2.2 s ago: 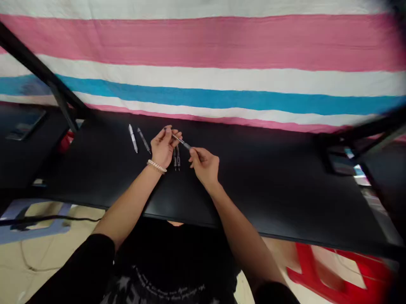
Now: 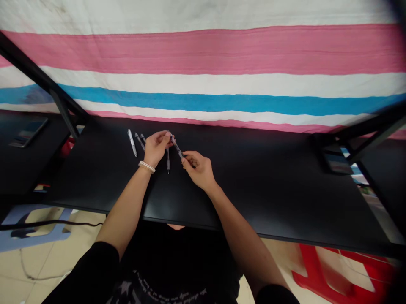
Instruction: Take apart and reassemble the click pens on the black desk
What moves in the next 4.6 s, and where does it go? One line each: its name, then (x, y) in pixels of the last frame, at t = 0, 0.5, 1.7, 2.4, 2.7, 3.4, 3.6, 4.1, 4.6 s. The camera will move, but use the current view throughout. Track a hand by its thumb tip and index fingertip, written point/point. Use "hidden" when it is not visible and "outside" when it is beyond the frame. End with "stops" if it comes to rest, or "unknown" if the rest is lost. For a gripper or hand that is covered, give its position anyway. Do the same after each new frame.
right hand: (183, 159)/(182, 155) (186, 154)/(183, 151) (189, 153)/(189, 151) (191, 150)/(190, 151) (186, 154)/(186, 150) (188, 154)/(188, 151) (191, 152)/(187, 155) (187, 154)/(185, 152) (187, 152)/(185, 155)

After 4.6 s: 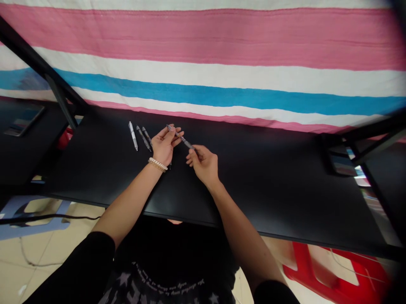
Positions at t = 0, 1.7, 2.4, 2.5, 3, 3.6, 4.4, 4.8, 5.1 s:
gray click pen: (183, 140) (132, 138) stops
gray click pen: hidden (170, 148) (181, 143) (181, 144) (182, 142) (186, 140) stops
left hand: (176, 125)/(174, 126) (122, 124)/(114, 121) (175, 126)/(173, 124) (173, 126)/(172, 126) (174, 130)/(173, 132) stops
right hand: (191, 148)/(188, 151) (170, 168)/(171, 165) (186, 152)/(183, 149) (187, 150)/(183, 151) (193, 149)/(189, 146) (195, 147)/(194, 144) stops

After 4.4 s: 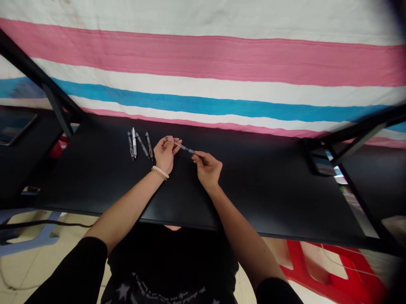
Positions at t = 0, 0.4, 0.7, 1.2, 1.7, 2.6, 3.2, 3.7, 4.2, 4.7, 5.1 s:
white click pen: (134, 142) (134, 142) (134, 142) (134, 142) (134, 142) (134, 142) hidden hidden hidden hidden (185, 175)
gray click pen: (150, 146) (150, 146) (150, 146) (150, 146) (150, 146) (150, 146) (150, 146) (175, 156) (200, 177) (193, 188) (189, 187)
gray click pen: (131, 145) (131, 145) (131, 145) (131, 145) (131, 145) (131, 145) hidden hidden hidden hidden (182, 181)
gray click pen: (183, 147) (183, 147) (183, 148) (182, 150) (170, 161) (128, 146) hidden hidden hidden hidden (178, 183)
gray click pen: (142, 145) (142, 145) (142, 145) (142, 145) (142, 145) (142, 145) (146, 150) hidden hidden hidden (188, 178)
left hand: (174, 136)/(172, 139) (174, 136)/(172, 139) (173, 136)/(172, 138) (174, 135)/(173, 136) (167, 138)/(171, 139) (128, 126)/(125, 122) (142, 134)/(140, 132) (172, 146)/(168, 136) (189, 158)/(190, 147) (190, 153)/(192, 150) (188, 150)/(192, 151)
right hand: (194, 155)/(193, 152) (192, 155)/(192, 151) (192, 155)/(191, 152) (188, 157)/(186, 162) (190, 155)/(187, 161) (190, 156)/(188, 162) (187, 158)/(186, 164) (186, 158)/(186, 164) (191, 159)/(193, 164) (189, 177)/(190, 169) (193, 181)/(193, 171)

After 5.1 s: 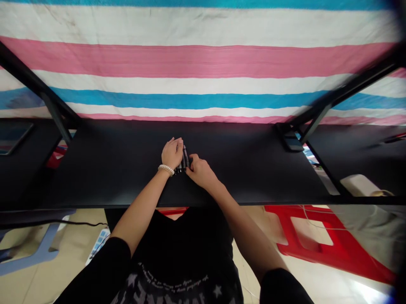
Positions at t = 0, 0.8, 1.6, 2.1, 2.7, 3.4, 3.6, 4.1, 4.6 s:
gray click pen: (186, 158) (180, 141) (178, 139) (179, 140) (182, 139) (178, 137) (175, 136) (178, 137) (179, 137)
gray click pen: (180, 167) (177, 157) stops
gray click pen: (176, 170) (173, 160) stops
left hand: (182, 141)/(186, 142) (174, 132)/(173, 131) (168, 132)/(165, 133) (173, 133)/(169, 133) (173, 131)/(169, 132) (167, 130)/(164, 134) (164, 130)/(161, 133) (169, 132)/(165, 133) (170, 132)/(166, 133)
right hand: (189, 168)/(188, 159) (184, 152)/(180, 146) (186, 145)/(184, 144) (185, 147)/(184, 146) (187, 144)/(185, 144) (187, 144)/(186, 142) (188, 144)/(187, 142) (186, 145)/(185, 145) (186, 145)/(184, 146)

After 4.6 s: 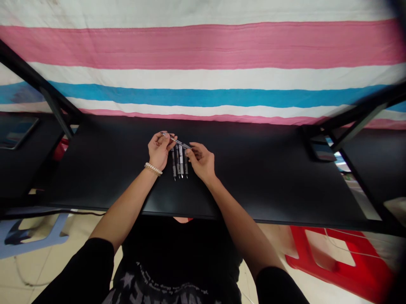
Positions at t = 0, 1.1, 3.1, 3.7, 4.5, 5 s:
gray click pen: (179, 142) (165, 147) (148, 158) stops
left hand: (170, 134)/(167, 134) (161, 129)/(155, 128) unknown
right hand: (188, 149)/(186, 149) (180, 159)/(180, 154) outside (153, 276)/(176, 286) (169, 216)/(176, 235) (183, 219)/(185, 240)

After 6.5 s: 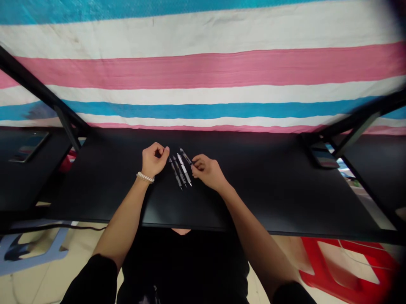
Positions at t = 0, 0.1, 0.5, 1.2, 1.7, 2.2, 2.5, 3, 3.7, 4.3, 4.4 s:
white click pen: (185, 170) (185, 170) (185, 170) (185, 170) (185, 170) (185, 170) (185, 170) (185, 170) (183, 169) (184, 155) (176, 159)
gray click pen: (187, 159) (183, 150) (177, 150) (179, 151) (179, 152) (177, 150) (176, 151) (176, 152) (139, 157) hidden hidden
left hand: (169, 148)/(163, 154) (172, 147)/(169, 146) (173, 144)/(171, 141) (173, 144)/(170, 142) (171, 142)/(168, 143) (170, 143)/(168, 143) (171, 143)/(168, 143) (170, 142)/(168, 142) (134, 135)/(137, 141) (163, 143)/(162, 142) (172, 147)/(173, 145)
right hand: (191, 167)/(191, 163) (189, 160)/(189, 156) (187, 155)/(182, 156) (186, 158)/(186, 154) (187, 158)/(187, 155) (188, 156)/(187, 154) (187, 157)/(187, 157) (185, 157)/(183, 164) (184, 173)/(184, 168) (184, 168)/(185, 164) (181, 169)/(182, 165)

